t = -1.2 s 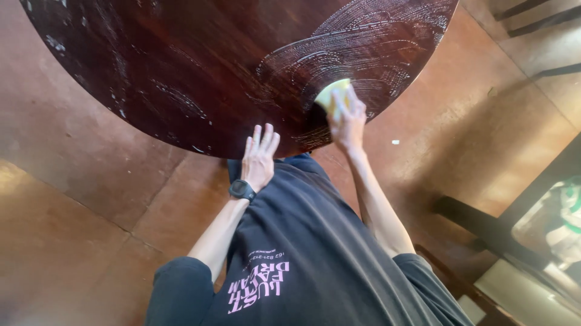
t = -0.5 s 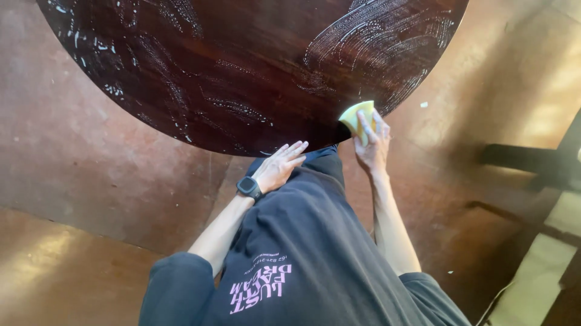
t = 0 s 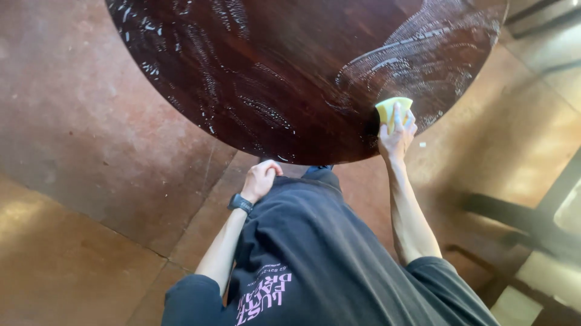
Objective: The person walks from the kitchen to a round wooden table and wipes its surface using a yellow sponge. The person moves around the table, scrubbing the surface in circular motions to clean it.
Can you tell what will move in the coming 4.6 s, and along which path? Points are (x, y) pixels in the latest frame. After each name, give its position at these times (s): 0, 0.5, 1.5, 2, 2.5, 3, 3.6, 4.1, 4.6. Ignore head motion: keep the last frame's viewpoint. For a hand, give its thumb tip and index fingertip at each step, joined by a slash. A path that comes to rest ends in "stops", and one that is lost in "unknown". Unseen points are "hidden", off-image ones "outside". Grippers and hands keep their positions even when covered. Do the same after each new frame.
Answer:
yellow sponge: (393, 112) (295, 84) (308, 115) (374, 132) (323, 136) (371, 141) (325, 156) (334, 101) (251, 77)
left hand: (273, 168)/(281, 174) (245, 160)/(245, 153) (237, 152)/(231, 146) (240, 152)/(246, 151) (239, 152)/(247, 150) (241, 159)/(248, 154) (236, 154)/(241, 150) (189, 111)/(195, 113) (157, 65)/(177, 82)
right hand: (383, 126)/(395, 103) (292, 106)/(292, 82) (306, 133)/(306, 114) (367, 147)/(376, 127) (319, 151)/(323, 132) (364, 156)/(373, 137) (320, 171)/(324, 152) (323, 113)/(336, 95) (245, 101)/(249, 73)

